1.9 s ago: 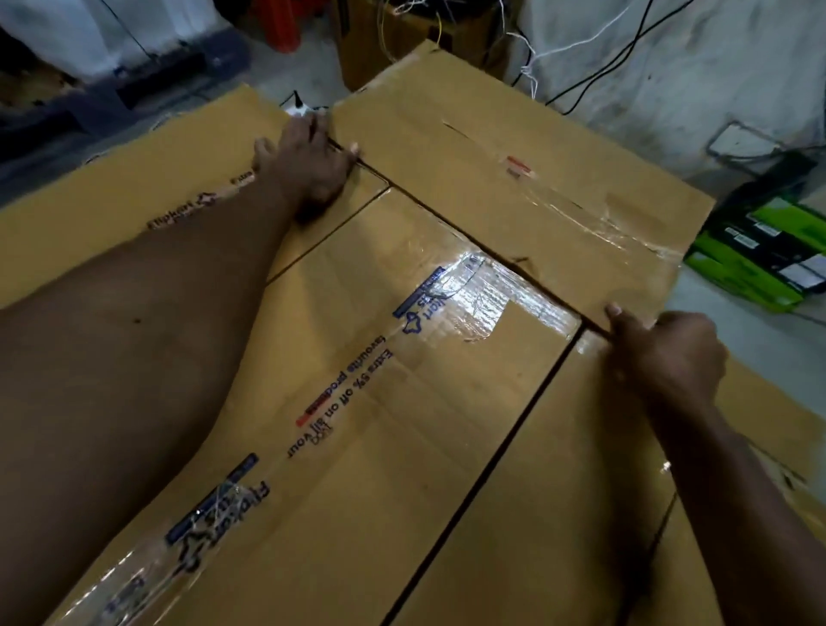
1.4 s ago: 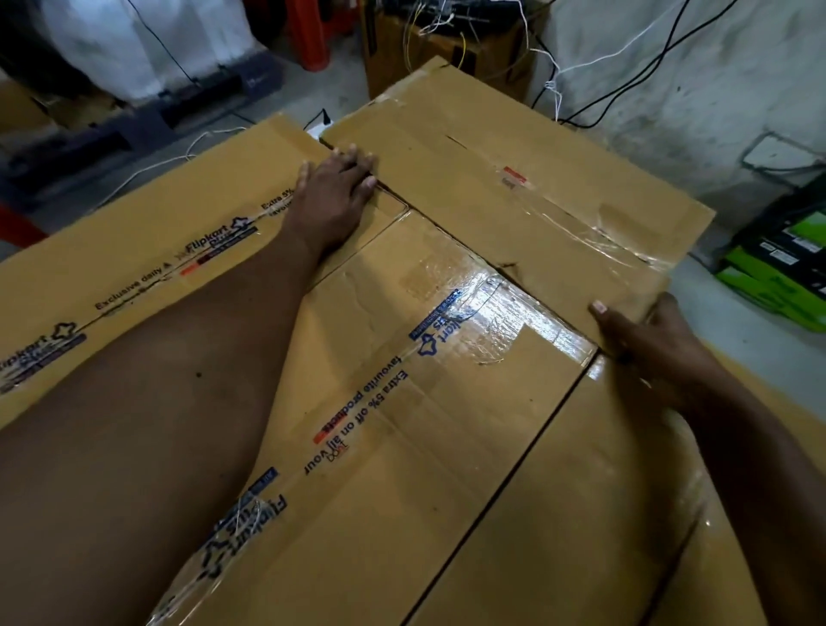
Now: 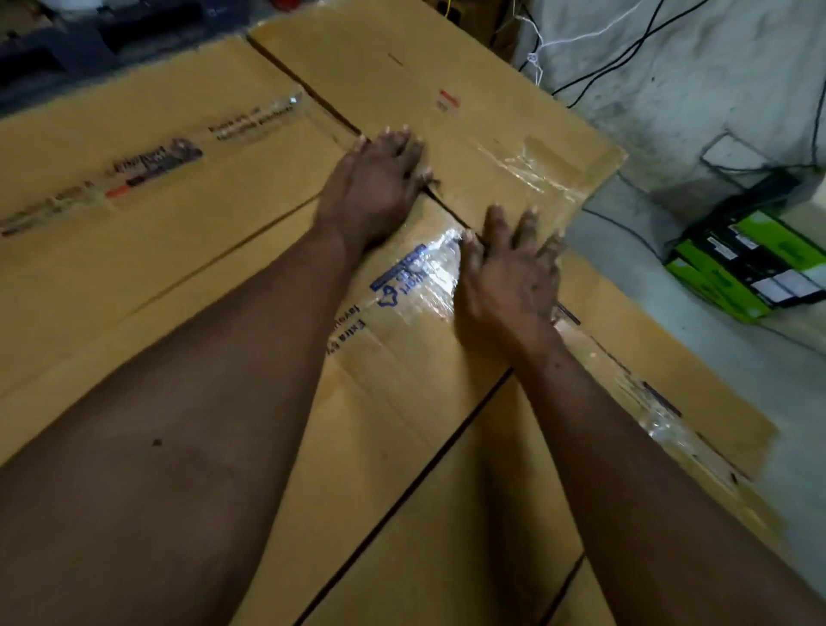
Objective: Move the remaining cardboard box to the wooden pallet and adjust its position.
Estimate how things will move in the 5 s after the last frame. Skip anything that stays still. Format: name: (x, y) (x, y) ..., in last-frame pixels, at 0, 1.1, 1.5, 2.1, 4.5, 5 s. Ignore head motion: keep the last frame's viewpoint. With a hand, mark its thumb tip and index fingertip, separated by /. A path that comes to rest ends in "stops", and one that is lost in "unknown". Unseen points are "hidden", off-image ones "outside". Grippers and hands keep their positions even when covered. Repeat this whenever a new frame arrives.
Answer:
cardboard box with clear tape and red mark: (445, 103) (463, 96) stops
left hand: (427, 171)/(417, 137) outside unknown
right hand: (470, 230)/(506, 199) outside unknown

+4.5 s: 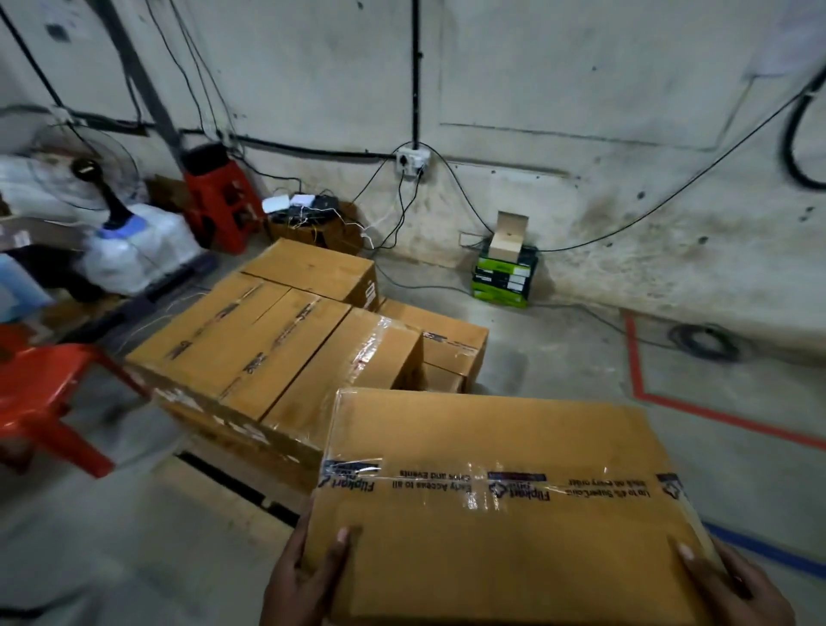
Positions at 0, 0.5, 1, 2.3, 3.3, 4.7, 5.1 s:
cardboard box with Flipkart printed tape: hidden hidden hidden (351, 300) (422, 258) (408, 295) (408, 296)

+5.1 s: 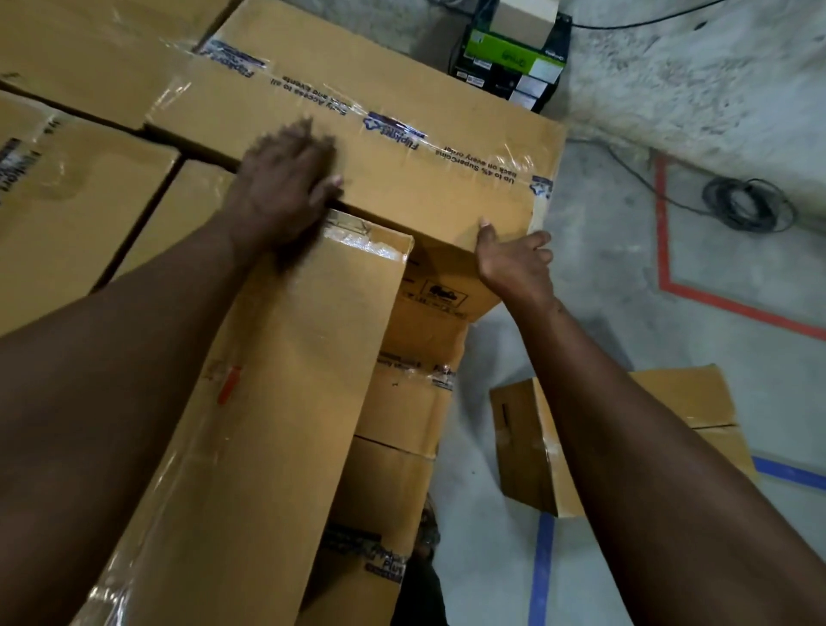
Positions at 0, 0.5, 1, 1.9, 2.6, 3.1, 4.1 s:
plain cardboard box with clear-taped dark seam: (671, 423) (671, 423) (671, 423) (675, 461) (680, 518) outside hidden
left hand: (340, 179)/(326, 134) (388, 209)/(368, 165) (528, 468)/(512, 407) (611, 503)/(557, 485) (604, 567)/(558, 545) unknown
right hand: (486, 221)/(550, 237) (415, 208)/(435, 169) (602, 471)/(616, 425) (762, 517)/(775, 497) (779, 533)/(776, 546) outside unknown

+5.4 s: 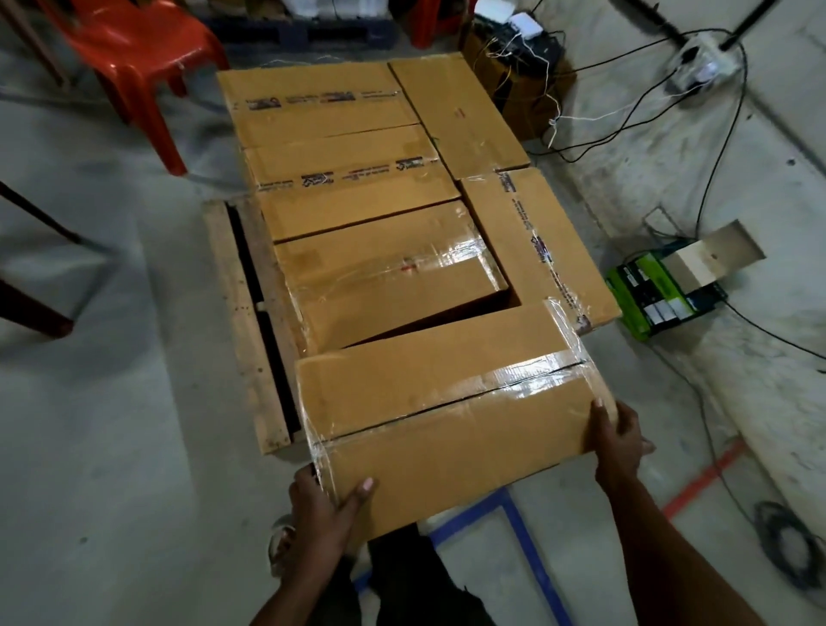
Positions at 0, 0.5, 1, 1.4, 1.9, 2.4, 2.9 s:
plain cardboard box with clear-taped dark seam: (452, 407) (419, 385) (421, 388) (426, 390) (429, 383) (420, 384) (430, 381)
left hand: (376, 476)/(325, 470) (368, 450)/(326, 443) (359, 433)/(313, 423) (321, 343)/(304, 341) (328, 338)/(303, 338) (340, 377)/(295, 362) (363, 368)/(349, 339)
right hand: (595, 400)/(607, 404) (543, 365)/(553, 366) (524, 366)/(547, 365) (487, 389)/(538, 416) (471, 391)/(517, 404) (444, 423)/(487, 426) (382, 374)/(405, 348)

